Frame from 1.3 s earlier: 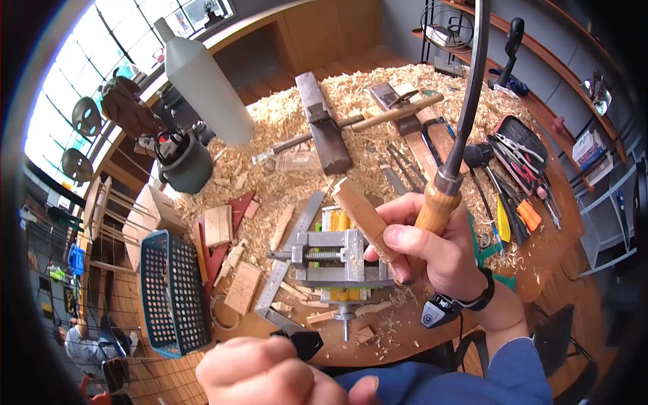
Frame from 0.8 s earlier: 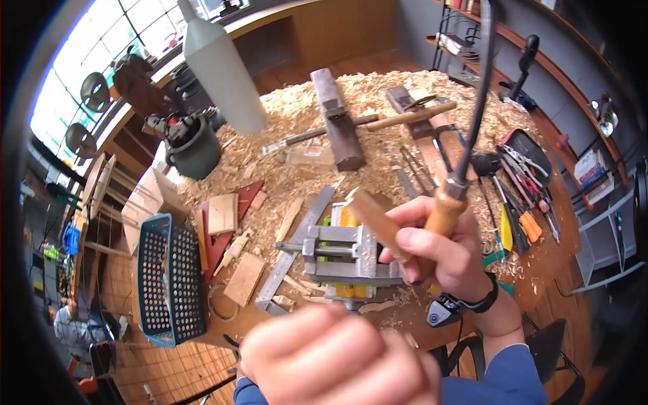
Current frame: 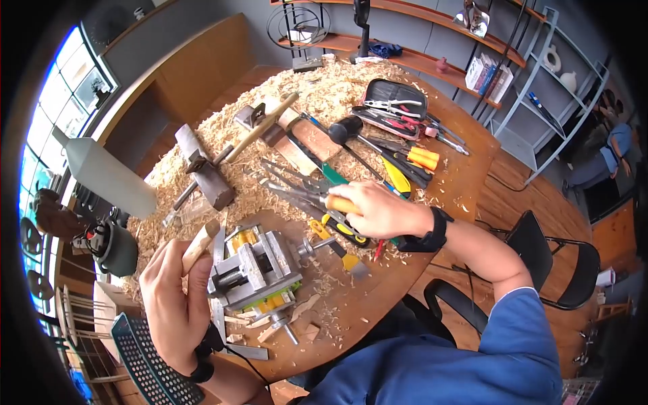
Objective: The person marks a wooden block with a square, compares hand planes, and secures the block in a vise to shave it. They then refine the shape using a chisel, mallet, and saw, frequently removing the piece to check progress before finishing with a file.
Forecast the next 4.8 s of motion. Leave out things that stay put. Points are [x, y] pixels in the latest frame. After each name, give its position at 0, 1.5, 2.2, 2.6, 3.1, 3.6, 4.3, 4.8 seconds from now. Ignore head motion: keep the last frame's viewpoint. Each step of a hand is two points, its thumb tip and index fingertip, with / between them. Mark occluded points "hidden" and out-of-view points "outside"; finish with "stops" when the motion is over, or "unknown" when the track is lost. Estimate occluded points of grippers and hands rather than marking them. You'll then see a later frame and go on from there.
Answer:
small carved wooden block: [198, 248] [187, 242] [189, 242] [191, 239] [188, 238] [190, 237] [186, 236] [182, 236]
wooden-handled file: [322, 199] [298, 218] stops
green-handled hacksaw: [330, 172] [330, 172] [330, 172] [330, 172] [330, 172] [330, 172] [334, 185] [340, 183]
left hand: [205, 259]/[192, 254] [196, 257]/[181, 272] [199, 255]/[186, 262] [200, 251]/[186, 263] [197, 251]/[183, 265] [196, 253]/[187, 260] [197, 253]/[181, 251] [192, 251]/[177, 266]
right hand: [347, 212]/[329, 196] [426, 164]/[424, 156] [418, 170]/[421, 168] [419, 169]/[421, 167] [417, 168]/[420, 166] [417, 168]/[420, 167] [396, 241]/[396, 221] [398, 223]/[398, 208]

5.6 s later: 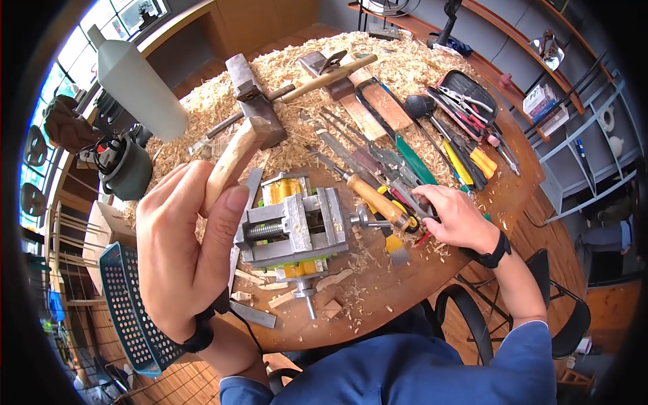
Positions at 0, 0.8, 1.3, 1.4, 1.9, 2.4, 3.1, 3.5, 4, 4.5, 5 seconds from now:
small carved wooden block: [233, 164] [235, 162] [219, 139] [216, 146] [270, 218] [271, 211] [256, 179] [249, 175] [245, 171] [220, 174] [338, 224]
grey-handled narrow saw: [390, 162] [391, 164] [378, 165] [371, 180] [350, 216] [360, 244] [321, 260] [310, 259] [305, 254] [362, 189] [361, 147]
left hand: [245, 190]/[212, 207] [243, 188]/[219, 202] [220, 162]/[216, 123] [221, 158]/[216, 129] [280, 195]/[279, 166] [249, 197]/[269, 174] [252, 191]/[275, 146] [242, 192]/[268, 143] [242, 186]/[261, 140] [219, 177]/[218, 123] [307, 241]/[316, 201]
right hand: [429, 217]/[418, 193] [437, 199]/[419, 176] [433, 239]/[426, 223] [434, 259]/[422, 238] [436, 272]/[412, 277] [430, 285]/[392, 305] [346, 305]/[313, 344] [334, 276]/[291, 334] [340, 269]/[290, 337] [384, 222]/[349, 238] [341, 247]/[334, 215]

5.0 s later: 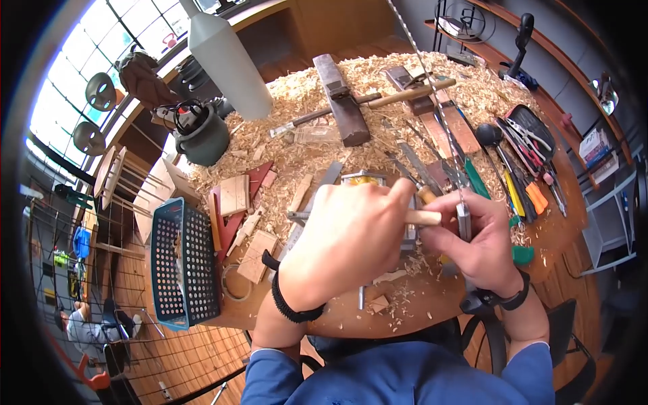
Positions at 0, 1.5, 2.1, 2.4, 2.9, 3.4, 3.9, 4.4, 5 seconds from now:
small carved wooden block: [420, 218] [431, 219] [388, 214] [393, 213] [397, 211] [402, 226] [394, 253] [391, 241] [391, 240]
grey-handled narrow saw: [453, 157] [492, 152] [410, 171] [436, 154] [440, 149] [446, 172] [361, 207] [383, 190] [379, 187]
left hand: [389, 228]/[404, 195] [307, 269]/[291, 243] [286, 272]/[279, 250] [268, 244]/[271, 232] [282, 227]/[284, 216] [293, 252]/[299, 249] [291, 252]/[289, 223] [280, 273]/[272, 220] [275, 259]/[272, 223]
right hand: [419, 236]/[419, 209] [455, 209]/[448, 202] [391, 213]/[392, 205] [400, 209]/[399, 197] [404, 206]/[403, 196] [411, 235]/[417, 224] [392, 267]/[399, 258] [393, 271]/[398, 254] [392, 270]/[398, 252]

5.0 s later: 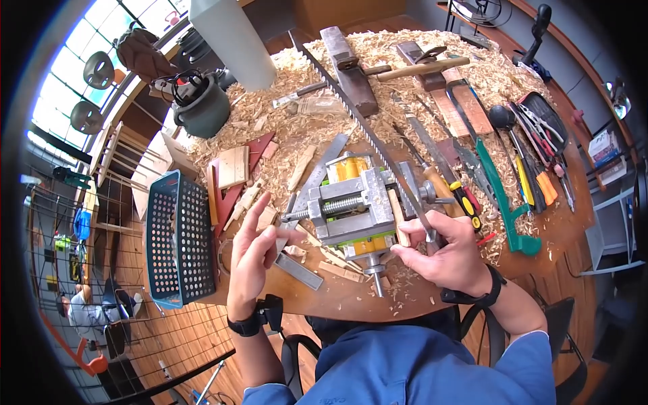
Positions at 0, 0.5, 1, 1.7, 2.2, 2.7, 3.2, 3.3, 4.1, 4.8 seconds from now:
small carved wooden block: [398, 218] [399, 216] [402, 216] [402, 215] [401, 215] [402, 193] [382, 158] [373, 159] [381, 157] [381, 157]
grey-handled narrow saw: [387, 160] [390, 157] [406, 153] [404, 152] [454, 146] [438, 119] [399, 105] [381, 95] [417, 172] [407, 167]
metal vise with yellow base: [358, 205] [358, 205] [358, 205] [358, 205] [359, 206] [356, 199] [362, 201] [362, 202] [381, 204] [381, 204]
left hand: [272, 234]/[270, 195] [265, 218]/[274, 192] [254, 215]/[274, 185] [295, 222]/[278, 181] [296, 226]/[282, 201] [300, 239]/[289, 226] [364, 292]/[387, 280] [376, 292]/[401, 277] [367, 187]/[372, 174] [381, 159]/[394, 149]
right hand: [397, 251]/[404, 231] [400, 248]/[405, 228] [403, 245]/[410, 232] [403, 245]/[412, 232] [417, 223]/[430, 195] [416, 189]/[429, 189] [387, 148]/[395, 145] [378, 144]/[387, 140] [431, 233]/[424, 173] [422, 232]/[426, 177]

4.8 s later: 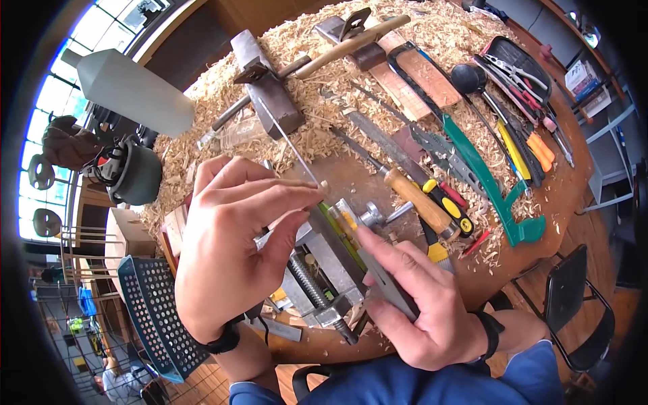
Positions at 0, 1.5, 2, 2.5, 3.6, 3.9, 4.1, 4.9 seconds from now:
grey-handled narrow saw: [336, 216] [350, 229] [347, 225] [344, 224] [344, 223] [334, 222] [335, 214] [346, 212]
left hand: [296, 217]/[309, 197] [292, 221]/[313, 197] [287, 223]/[312, 201] [267, 236]/[312, 200] [281, 249]/[311, 206] [285, 252]/[315, 210] [283, 254]/[309, 205] [294, 255]/[318, 198]
right hand: [377, 300]/[367, 226] [394, 282]/[367, 230] [390, 284]/[363, 229] [382, 291]/[364, 229] [402, 290]/[379, 237] [390, 309]/[370, 246] [387, 304]/[377, 243] [391, 308]/[384, 245]

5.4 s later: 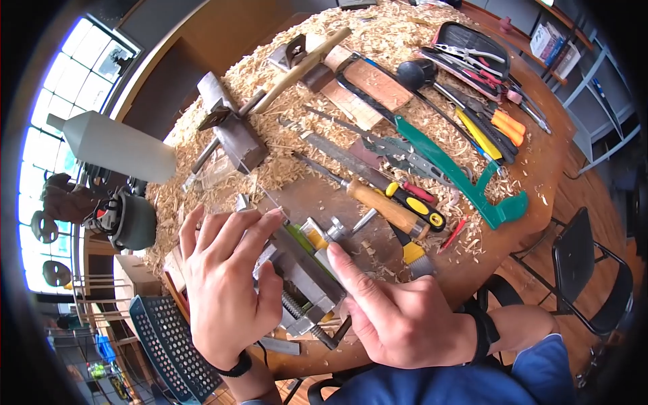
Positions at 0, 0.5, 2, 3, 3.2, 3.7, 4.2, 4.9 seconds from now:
grey-handled narrow saw: [299, 231] [294, 233] [285, 235] [286, 237] [285, 231] [287, 240] [284, 232] [286, 234]
left hand: [262, 273]/[273, 217] [261, 274]/[270, 219] [233, 271]/[268, 224] [261, 254]/[266, 232] [256, 225]/[260, 225] [228, 249]/[266, 232] [233, 260]/[273, 232] [244, 250]/[275, 226]
right hand: [353, 304]/[338, 244] [357, 308]/[335, 256] [358, 309]/[331, 258] [345, 292]/[318, 239] [349, 291]/[319, 240] [349, 299]/[320, 247] [342, 293]/[319, 237] [339, 291]/[311, 239]

